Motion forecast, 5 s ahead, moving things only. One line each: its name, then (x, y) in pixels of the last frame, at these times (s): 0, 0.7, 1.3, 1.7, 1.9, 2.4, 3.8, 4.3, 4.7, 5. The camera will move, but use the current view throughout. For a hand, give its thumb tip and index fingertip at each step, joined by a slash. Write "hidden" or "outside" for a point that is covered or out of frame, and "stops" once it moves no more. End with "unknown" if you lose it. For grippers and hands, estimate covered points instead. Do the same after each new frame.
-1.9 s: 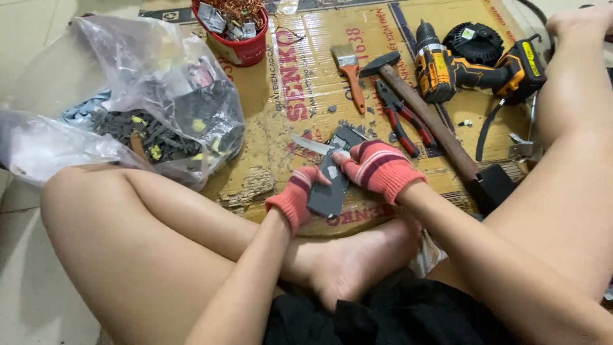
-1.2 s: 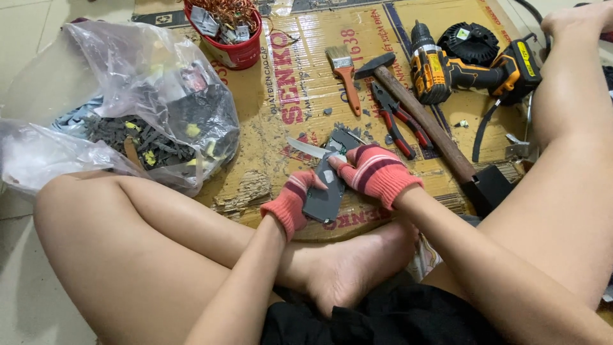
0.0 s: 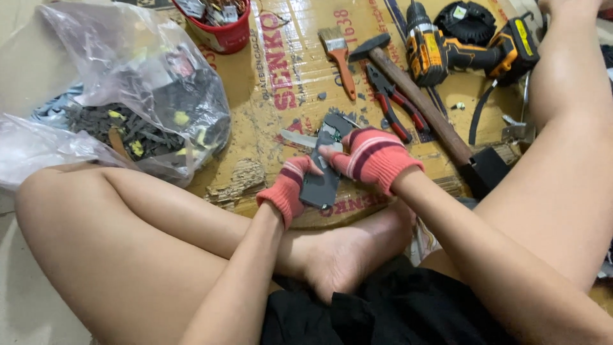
yellow-handled knife: (326, 147) (330, 146) (353, 142) (351, 154) (349, 147) (344, 138) (341, 133) (345, 145) (346, 136) (342, 140)
left hand: (330, 178)/(330, 179) (337, 177)/(329, 179) (330, 179)/(326, 182) (332, 179)/(331, 181) (331, 179)/(331, 179) (322, 172)/(328, 169) (328, 169)/(323, 167) (330, 166)/(324, 167) (327, 165)/(327, 172) (320, 170)/(324, 168)
right hand: (322, 152)/(346, 167) (332, 158)/(345, 166) (347, 134)/(342, 133) (349, 159)/(344, 142) (351, 153)/(351, 138) (347, 146)/(342, 130) (343, 140)/(339, 125) (344, 142)/(341, 122) (346, 135)/(342, 120) (337, 140)/(334, 119)

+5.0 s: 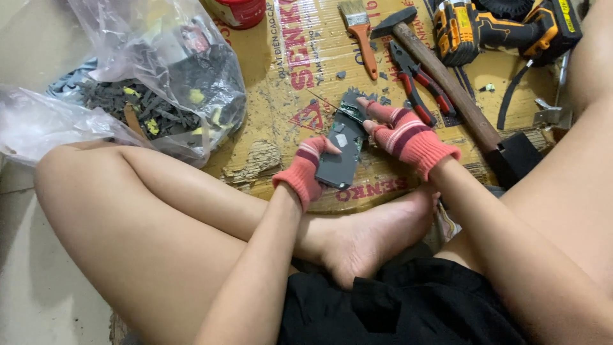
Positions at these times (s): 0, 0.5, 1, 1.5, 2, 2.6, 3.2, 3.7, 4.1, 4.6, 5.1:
gray-coated circuit board: (342, 141) (341, 141) (344, 140) (346, 143) (347, 143) (333, 125) (328, 139) (327, 146) (335, 154) (343, 161) (345, 163)
yellow-handled knife: (362, 122) (365, 122) (387, 97) (377, 96) (369, 95) (426, 89) (419, 93) (419, 89) (434, 103) stops
screwdriver with wrapped handle: (401, 111) (401, 111) (401, 111) (401, 111) (401, 111) (401, 111) (401, 111) (419, 123) (434, 132) (425, 156) (421, 155)
left hand: (338, 153)/(341, 151) (342, 145)/(340, 153) (342, 147)/(340, 160) (349, 135)/(341, 165) (354, 163)/(347, 159) (334, 153)/(321, 128) (349, 149)/(312, 119) (366, 146)/(318, 111) (385, 141)/(337, 101) (396, 152)/(350, 110) (406, 153)/(359, 111)
right hand: (357, 122)/(354, 100) (366, 123)/(358, 103) (377, 102)/(383, 88) (357, 105)/(383, 89) (369, 100)/(367, 100) (427, 100)/(430, 98) (409, 124)/(423, 104) (425, 107)/(424, 95) (408, 153)/(403, 138) (409, 158)/(399, 157) (406, 153)/(398, 156)

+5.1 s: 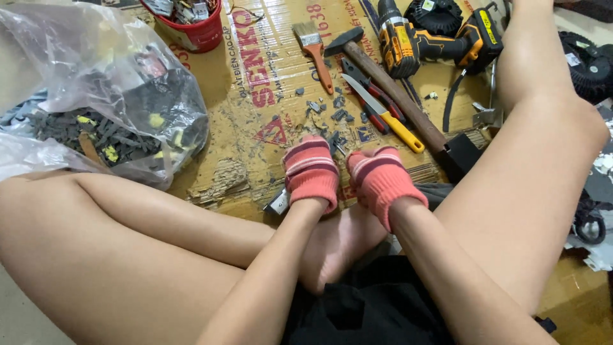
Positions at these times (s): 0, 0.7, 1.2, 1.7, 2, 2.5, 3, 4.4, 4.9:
gray-coated circuit board: (306, 172) (302, 169) (300, 167) (300, 162) (300, 160) (298, 157) (296, 159) (299, 171) (301, 171)
screwdriver with wrapped handle: (352, 161) (346, 162) (350, 149) (344, 159) (351, 157) (334, 155) (375, 142) (355, 151) (356, 158)
left hand: (361, 159)/(315, 122) (348, 160)/(308, 128) (346, 157)/(308, 127) (343, 158)/(309, 130) (342, 158)/(310, 131) (336, 158)/(307, 134) (331, 159)/(305, 138) (342, 164)/(315, 137) (342, 163)/(319, 137)
right hand: (360, 159)/(354, 161) (340, 177)/(345, 164) (350, 155)/(352, 146) (346, 160)/(343, 150) (349, 150)/(349, 159) (329, 158)/(329, 149) (365, 140)/(366, 128) (354, 153)/(354, 147) (357, 182)/(358, 163)

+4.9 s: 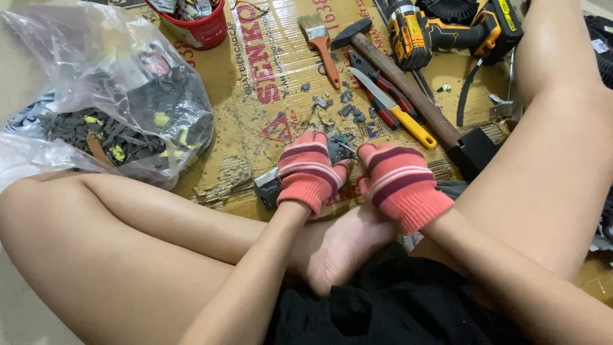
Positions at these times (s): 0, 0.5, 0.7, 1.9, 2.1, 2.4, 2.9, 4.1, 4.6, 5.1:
gray-coated circuit board: (306, 171) (304, 176) (307, 174) (308, 175) (304, 172) (304, 177) (310, 186) (310, 179) (310, 188) (310, 190)
screwdriver with wrapped handle: (362, 157) (366, 151) (386, 153) (368, 164) (362, 165) (357, 153) (386, 135) (377, 146) (388, 166) (385, 179)
left hand: (348, 162)/(325, 136) (348, 172)/(326, 151) (349, 174)/(328, 150) (349, 177)/(325, 153) (343, 175)/(319, 154) (335, 174)/(313, 152) (356, 144)/(325, 154) (320, 151)/(299, 143) (340, 193)/(318, 166) (341, 200)/(320, 174)
right hand: (363, 181)/(365, 162) (368, 164)/(373, 144) (387, 164)/(383, 150) (363, 162)/(373, 154) (364, 192)/(363, 168) (352, 163)/(355, 150) (379, 141)/(385, 130) (374, 149)/(377, 138) (388, 173)/(385, 160) (389, 185)/(382, 170)

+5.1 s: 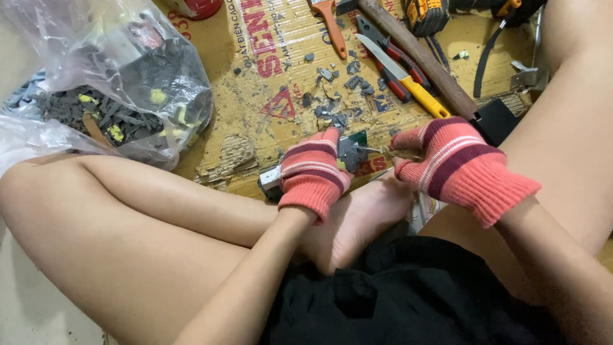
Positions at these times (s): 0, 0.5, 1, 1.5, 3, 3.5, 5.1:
gray-coated circuit board: (315, 168) (316, 167) (317, 167) (313, 162) (311, 156) stops
screwdriver with wrapped handle: (395, 155) (397, 150) (390, 145) (376, 158) (376, 137) (382, 151) (343, 146)
left hand: (347, 178)/(326, 151) (350, 176)/(328, 150) (356, 169)/(333, 142) (350, 161)/(329, 137) (349, 152)/(329, 130) (348, 152)/(328, 132) (344, 145)/(327, 128)
right hand: (399, 161)/(391, 145) (401, 157)/(392, 144) (389, 152)/(376, 143) (375, 165)/(376, 155) (374, 154)/(377, 142) (380, 157)/(375, 143) (348, 174)/(344, 140)

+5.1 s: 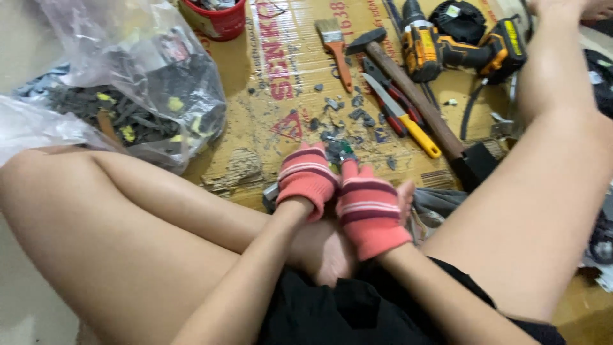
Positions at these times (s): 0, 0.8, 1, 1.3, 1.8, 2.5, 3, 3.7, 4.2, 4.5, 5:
gray-coated circuit board: (310, 176) (307, 176) (306, 177) (305, 178) (305, 178) (311, 163) (311, 161) (311, 166) (314, 165) (311, 164) (307, 158)
screwdriver with wrapped handle: (346, 170) (343, 175) (344, 174) (342, 171) (342, 170) (379, 155) (372, 164) (369, 159) (367, 160) (363, 156) (340, 150)
gray coating fragment: hidden (324, 140) (321, 141) (285, 122) hidden hidden hidden hidden hidden hidden hidden
left hand: (346, 169)/(331, 152) (330, 145)/(320, 144) (324, 143)/(317, 142) (316, 134)/(312, 137) (264, 130)/(248, 122) (346, 175)/(318, 147) (352, 179)/(325, 154) (357, 176)/(329, 154) (356, 171)/(329, 154) (354, 169)/(326, 154) (337, 160)/(309, 151)
right hand: (348, 196)/(347, 164) (343, 188)/(344, 167) (343, 190)/(344, 167) (341, 187)/(344, 169) (341, 185)/(344, 169) (374, 165)/(380, 149) (371, 171)/(370, 156) (377, 167)/(365, 164) (373, 172)/(361, 164) (362, 159)/(354, 153) (342, 165)/(341, 152)

